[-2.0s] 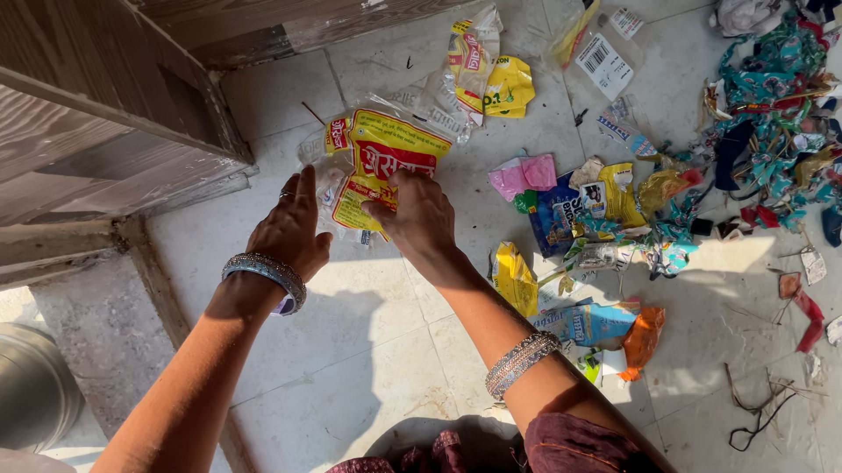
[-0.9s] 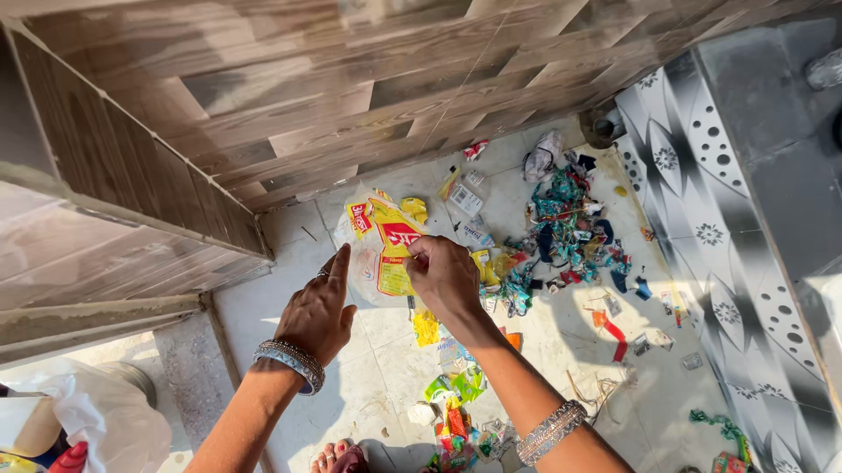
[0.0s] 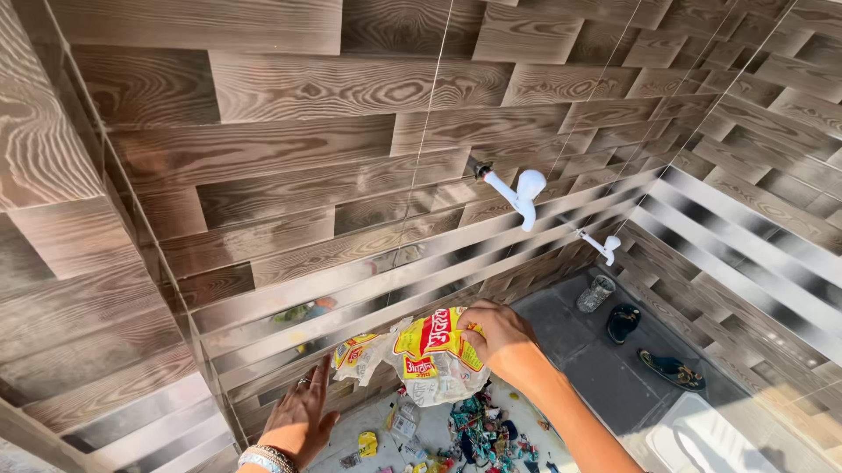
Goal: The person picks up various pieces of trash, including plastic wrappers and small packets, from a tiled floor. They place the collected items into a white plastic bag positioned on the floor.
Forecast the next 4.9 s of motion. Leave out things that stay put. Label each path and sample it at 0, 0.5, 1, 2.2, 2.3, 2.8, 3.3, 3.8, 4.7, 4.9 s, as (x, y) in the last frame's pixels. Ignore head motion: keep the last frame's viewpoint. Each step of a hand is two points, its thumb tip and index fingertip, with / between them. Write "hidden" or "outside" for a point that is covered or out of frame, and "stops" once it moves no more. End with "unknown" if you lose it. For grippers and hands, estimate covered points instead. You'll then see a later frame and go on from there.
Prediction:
torn yellow, red and clear plastic wrapper: (428, 349) (462, 317) (468, 309) hidden hidden hidden hidden hidden hidden hidden
left hand: (339, 414)/(330, 344) (334, 364)/(327, 308) (337, 368)/(329, 356) unknown
right hand: (468, 335)/(465, 328) (531, 292)/(519, 272) (552, 286)/(546, 265) unknown

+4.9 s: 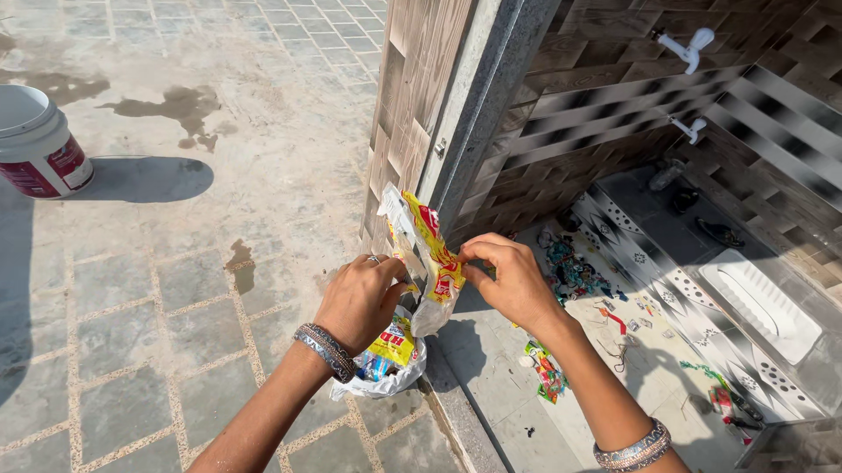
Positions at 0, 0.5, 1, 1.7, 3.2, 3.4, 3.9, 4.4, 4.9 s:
torn yellow, red and clear plastic wrapper: (424, 256) (436, 294) (399, 320) (390, 342) (378, 337) (384, 336) (413, 328) (413, 328) hidden
left hand: (402, 290)/(397, 280) (426, 303)/(423, 300) (378, 333)/(374, 335) (372, 367)/(388, 352) (370, 351)/(372, 338) (378, 348)/(383, 330) (398, 330)/(409, 301) (430, 303)/(447, 282) (494, 270)/(538, 247)
right hand: (465, 269)/(461, 254) (459, 307)/(459, 301) (417, 337)/(419, 335) (388, 363)/(390, 360) (392, 350)/(388, 319) (399, 352)/(396, 319) (417, 321)/(418, 300) (464, 303)/(468, 289) (538, 277)/(549, 256)

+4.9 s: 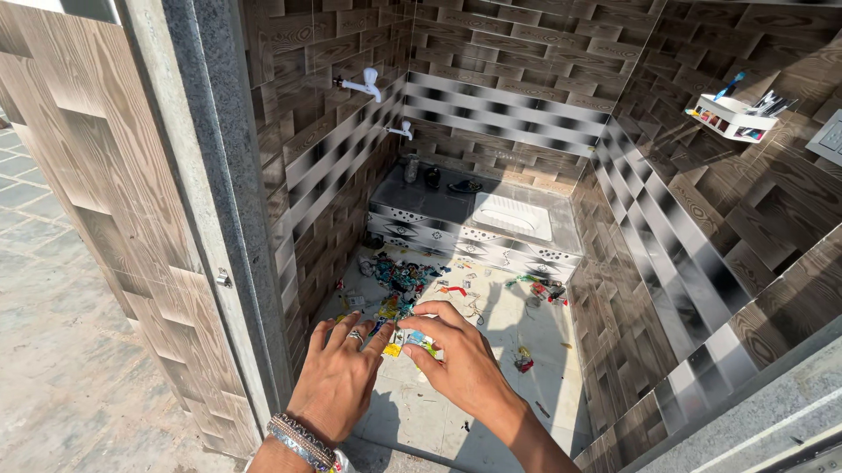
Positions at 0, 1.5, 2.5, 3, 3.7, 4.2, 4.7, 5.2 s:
left hand: (364, 369)/(386, 317) (592, 287)/(606, 257) (523, 200)/(531, 177) (508, 178)/(513, 160) (480, 175)/(482, 162) (448, 215)/(448, 205) (429, 282)/(427, 272) (427, 329)/(426, 320)
right hand: (408, 350)/(403, 324) (629, 279)/(626, 260) (542, 191)/(542, 175) (525, 167)/(525, 155) (494, 166)/(492, 159) (463, 203)/(461, 201) (440, 274)/(439, 273) (436, 327)/(436, 326)

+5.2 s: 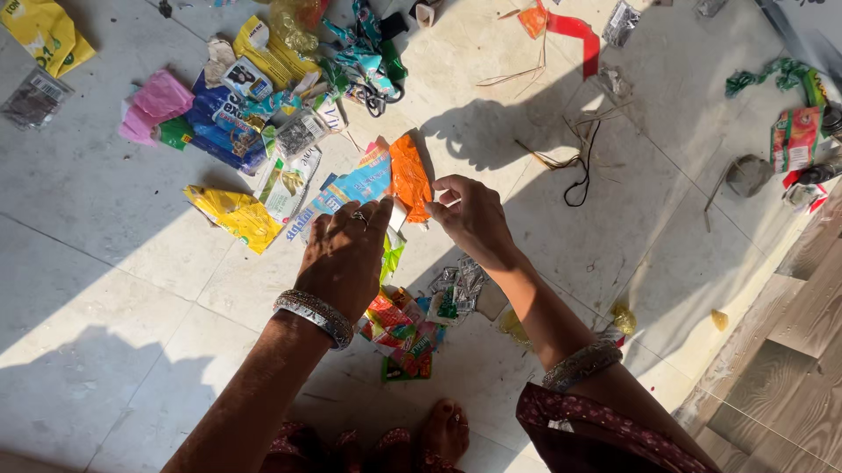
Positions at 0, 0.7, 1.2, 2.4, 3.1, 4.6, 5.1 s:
small orange wrapper: (410, 179) (433, 191) (486, 189) hidden hidden hidden hidden
left hand: (372, 248)/(384, 197) (371, 262)/(381, 213) (353, 354)/(371, 256) unknown
right hand: (427, 206)/(436, 186) (444, 195)/(451, 195) (510, 212)/(515, 203) unknown

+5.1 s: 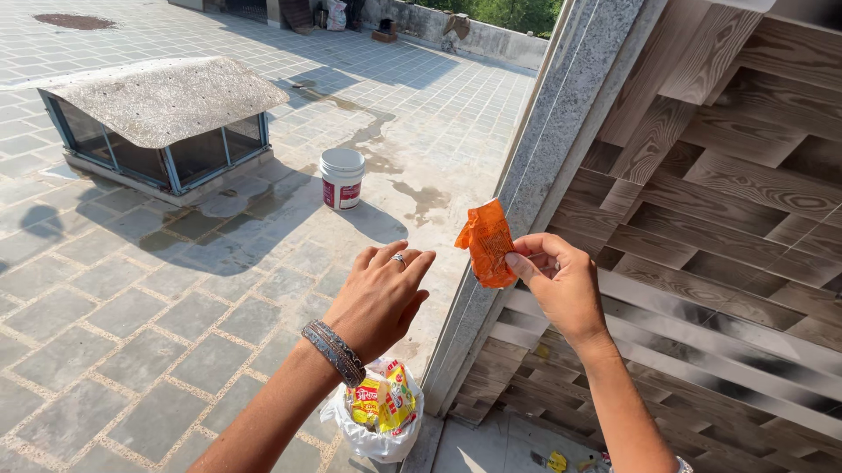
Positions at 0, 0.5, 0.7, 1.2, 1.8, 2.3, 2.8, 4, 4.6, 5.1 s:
small orange wrapper: (488, 244) (434, 215) (417, 213) (409, 212) (412, 275) (405, 359) (399, 402) (378, 411) (374, 405) (365, 396)
left hand: (425, 293)/(429, 255) (371, 264)/(372, 227) (361, 247)/(362, 213) (348, 228)/(353, 201) (346, 256)/(359, 236) (357, 333)/(374, 318) (368, 381)/(384, 371) (364, 391)/(374, 388) (359, 383)/(372, 373) (368, 382)/(385, 370)
right hand: (509, 257)/(509, 250) (444, 220)/(446, 214) (425, 215)/(427, 209) (404, 210)/(407, 204) (394, 260)/(400, 260) (396, 339)/(400, 340) (397, 386)/(400, 388) (381, 396)/(386, 394) (381, 392)/(386, 389) (386, 381)/(389, 376)

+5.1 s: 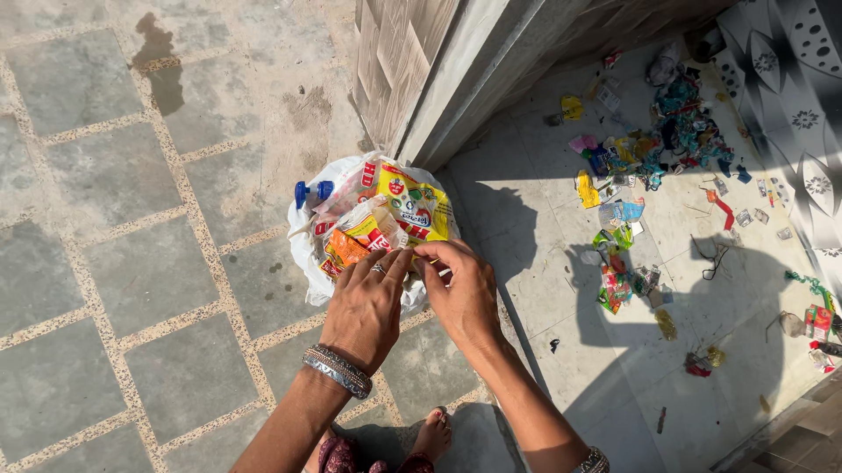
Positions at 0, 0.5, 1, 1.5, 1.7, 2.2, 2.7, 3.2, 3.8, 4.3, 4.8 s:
left hand: (393, 291)/(403, 244) (539, 332)/(605, 261) outside outside outside outside outside outside outside outside (832, 118)/outside
right hand: (424, 263)/(420, 248) (642, 296)/(632, 277) outside outside outside outside outside outside outside outside outside

